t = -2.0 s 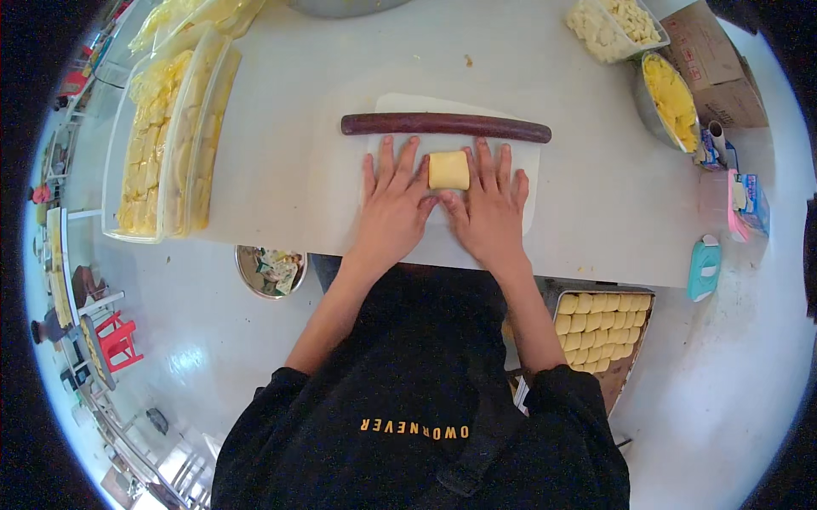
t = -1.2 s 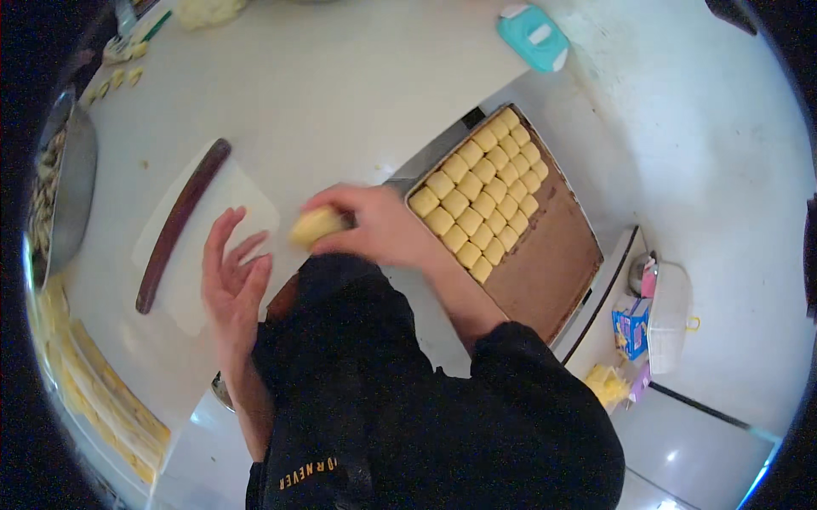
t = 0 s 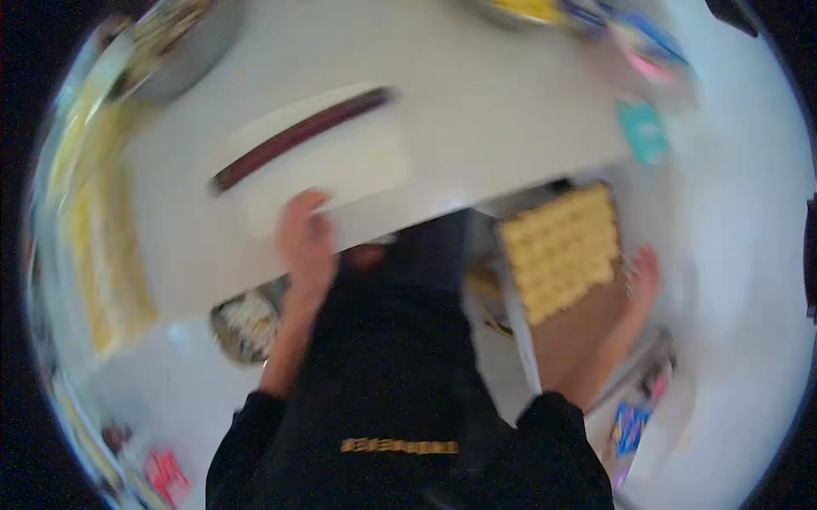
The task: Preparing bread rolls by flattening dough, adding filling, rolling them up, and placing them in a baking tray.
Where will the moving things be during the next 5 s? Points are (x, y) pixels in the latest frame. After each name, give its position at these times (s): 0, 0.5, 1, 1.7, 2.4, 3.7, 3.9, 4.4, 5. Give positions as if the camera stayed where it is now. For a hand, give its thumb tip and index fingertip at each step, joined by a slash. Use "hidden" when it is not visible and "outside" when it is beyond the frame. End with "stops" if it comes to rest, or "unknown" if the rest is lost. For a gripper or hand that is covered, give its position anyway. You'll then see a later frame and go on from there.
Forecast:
dark wooden rolling pin: (300, 133) (300, 133) (300, 133) (300, 133) (298, 142) (296, 140) (294, 141) (313, 162) (324, 235)
left hand: (316, 217)/(320, 196) (132, 368)/(114, 366) (100, 248)/(99, 248) (102, 236)/(98, 238) (104, 230)/(103, 248) (311, 170)/(301, 159) (287, 160)/(274, 147) (285, 143)/(275, 140) (302, 254)/(272, 222)
right hand: (640, 255)/(642, 244) (359, 174)/(351, 159) (366, 177)/(363, 163) (368, 187)/(356, 178) (336, 141)/(322, 127) (345, 166)/(349, 154) (317, 169)/(319, 145) (353, 92)/(367, 70) (391, 204)/(386, 175)

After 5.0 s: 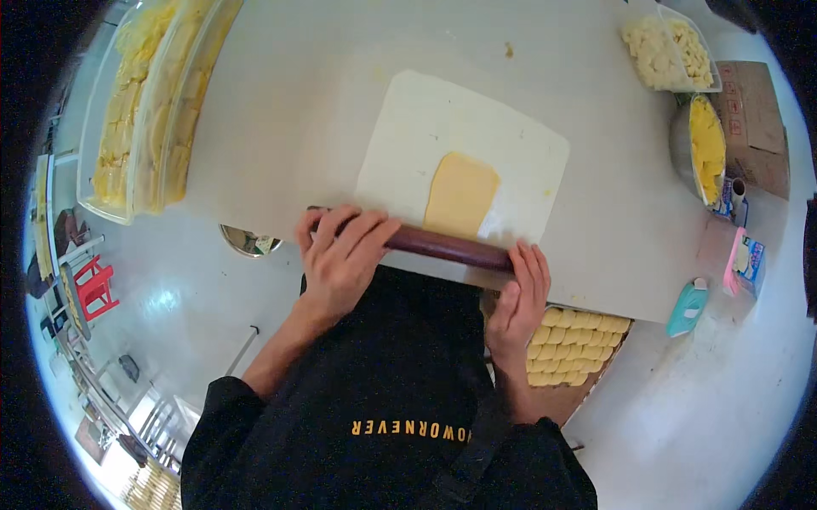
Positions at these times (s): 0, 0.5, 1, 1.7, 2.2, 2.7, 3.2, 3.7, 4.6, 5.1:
dark wooden rolling pin: (425, 242) (464, 176) (436, 224) (349, 45) (341, 67) stops
white butter spatula: hidden hidden hidden (700, 168) (709, 168) (495, 213) (710, 210) stops
small banana filling piece: hidden hidden hidden hidden hidden hidden outside outside (460, 185) (460, 185)
left hand: (394, 248)/(388, 202) (444, 149)/(426, 98) (370, 228)/(374, 193) (293, 88)/(286, 54) (284, 115)/(267, 76) (309, 189)/(305, 164) (312, 192)/(309, 169) (310, 194)/(311, 170) (425, 247)/(433, 229) (434, 218)/(442, 186)
right hand: (508, 273)/(518, 238) (543, 169)/(560, 142) (617, 251)/(607, 237) (698, 169)/(703, 169) (710, 169)/(710, 165) (535, 241)/(538, 226) (724, 173)/(728, 171) outside (460, 245)/(457, 229) (477, 218)/(480, 203)

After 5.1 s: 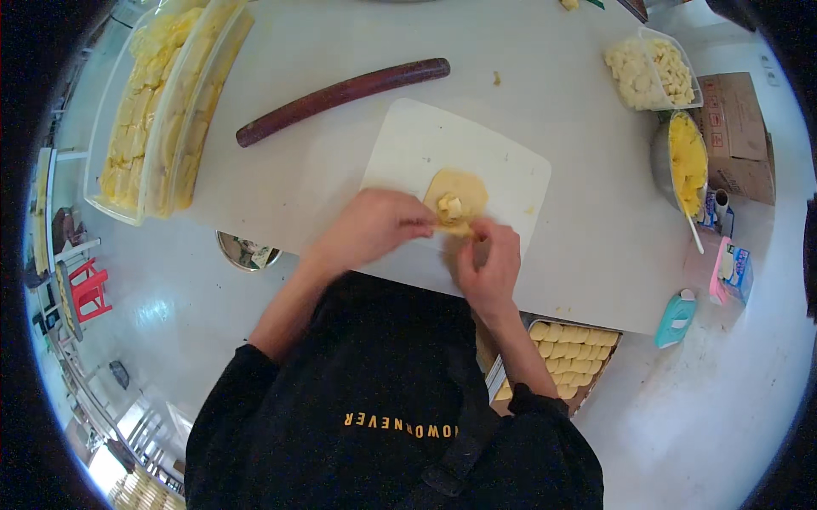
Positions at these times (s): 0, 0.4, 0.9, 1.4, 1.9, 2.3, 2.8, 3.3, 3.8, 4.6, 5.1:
dark wooden rolling pin: (341, 93) (341, 93) (341, 93) (341, 93) (341, 93) (341, 93) (342, 88) (445, 182) (458, 142) stops
yellow dough piece: (454, 204) (454, 201) (463, 216) (460, 214) (466, 232) (441, 206) (433, 222) (431, 212) (431, 212) (442, 224) (447, 220)
left hand: (426, 235)/(434, 205) (434, 219)/(433, 191) (435, 213)/(455, 185) (450, 235)/(459, 188) (450, 249)/(452, 212) (442, 223)/(434, 188) (313, 111)/(299, 91) (412, 186)/(409, 152) (433, 83)/(426, 55) (431, 233)/(455, 181) (452, 238)/(445, 207)
right hand: (466, 235)/(468, 221) (465, 176)/(471, 165) (474, 224)/(467, 195) (472, 231)/(487, 216) (477, 259)/(470, 246) (464, 222)/(455, 188) (392, 212)/(417, 159) (508, 173)/(529, 148) (486, 173)/(486, 168) (453, 253)/(447, 228) (543, 245)/(542, 219)

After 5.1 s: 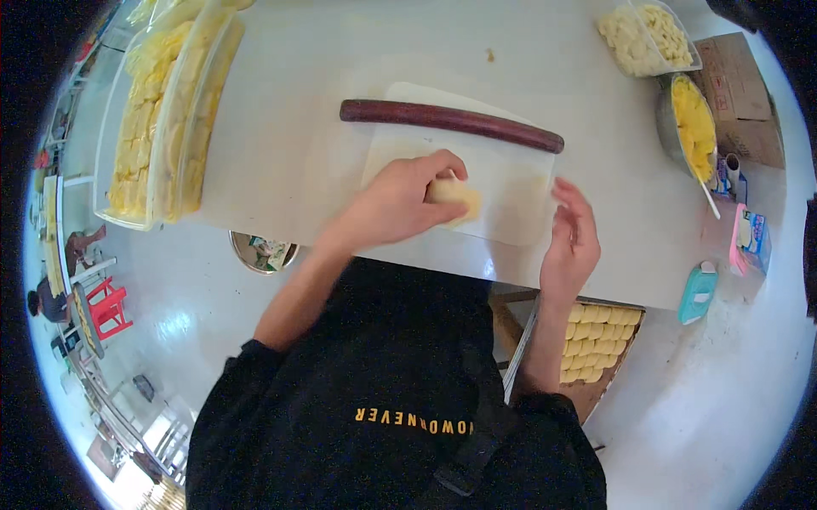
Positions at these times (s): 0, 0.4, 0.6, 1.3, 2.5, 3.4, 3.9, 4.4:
dark wooden rolling pin: (454, 119) (454, 119) (457, 120) (451, 161) (445, 62) stops
yellow dough piece: (453, 198) (431, 192) (440, 196) (443, 203) (440, 170) (408, 161) (614, 341) (612, 376)
left hand: (461, 217)/(452, 187) (432, 189)/(425, 154) (413, 132)/(413, 100) (429, 143)/(404, 101) (427, 194)/(424, 156) (398, 157)/(402, 148) (501, 219)/(518, 198) (400, 200)/(413, 177)
right hand: (554, 218)/(552, 191) (438, 177)/(448, 141) (417, 177)/(430, 141) (503, 128)/(510, 102) (443, 192)/(462, 149) (419, 185)/(429, 143) (583, 338)/(590, 321) (602, 374)/(599, 373)

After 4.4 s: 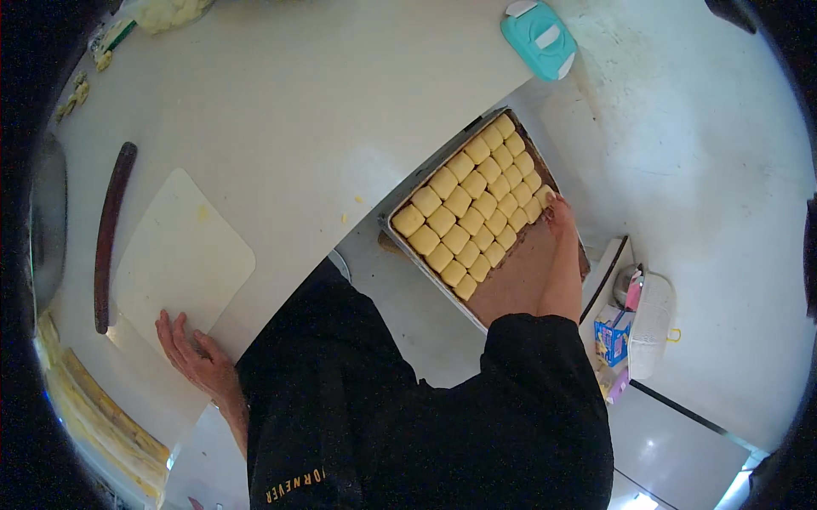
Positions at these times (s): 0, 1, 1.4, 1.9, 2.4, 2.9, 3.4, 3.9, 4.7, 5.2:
yellow dough piece: hidden hidden hidden hidden hidden (131, 481) (110, 434) (108, 472) (171, 311) (163, 316)
left hand: (193, 333)/(179, 314) (194, 333)/(178, 312) (198, 331)/(182, 310) (200, 330)/(184, 310) (170, 402)/(146, 398) (133, 488)/(122, 485) (115, 446)/(103, 436) (113, 472)/(111, 473) (157, 313)/(160, 310) (166, 325)/(159, 314)
right hand: (549, 192)/(546, 193) (537, 182)/(555, 177) (470, 171)/(492, 154) (464, 160)/(488, 146) (405, 60)/(394, 36) (275, 173)/(263, 145) (274, 186)/(254, 160) (228, 204)/(220, 185) (143, 315)/(159, 306) (163, 326)/(155, 302)

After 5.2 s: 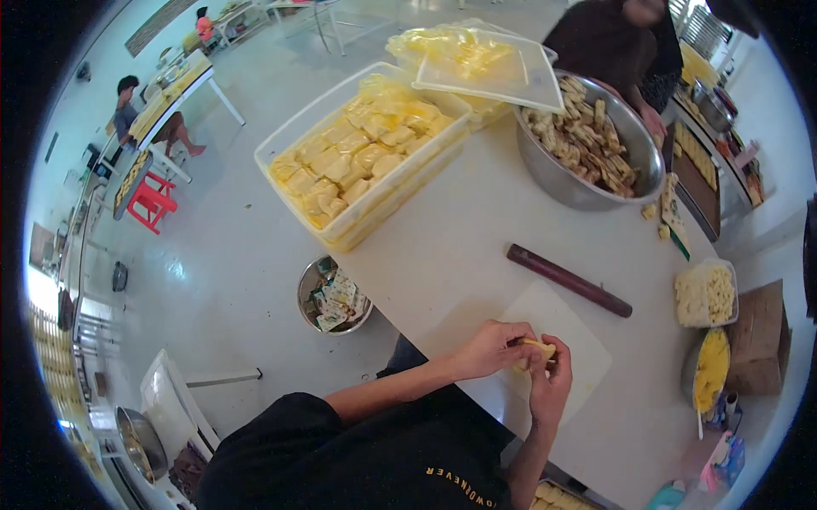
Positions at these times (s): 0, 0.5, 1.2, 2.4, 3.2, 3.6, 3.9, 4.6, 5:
dark wooden rolling pin: (571, 280) (571, 280) (571, 280) (530, 369) (545, 340) (505, 388) (530, 358) (560, 308) (554, 304)
yellow dough piece: (536, 352) (548, 369) (533, 371) stops
left hand: (533, 357)/(534, 344) (526, 378)/(541, 371) (524, 363)/(531, 333) (529, 332)/(521, 304) (551, 301)/(551, 266) (482, 394)/(490, 358) (521, 336)/(523, 306) (522, 301)/(540, 287) (446, 327)/(458, 313)
right hand: (531, 352)/(544, 343) (543, 381)/(548, 376) (522, 354)/(551, 328) (586, 368)/(613, 350) (607, 342)/(622, 325) (565, 430)/(574, 409) (584, 365)/(597, 349) (711, 411)/(716, 415) (685, 432)/(689, 424)

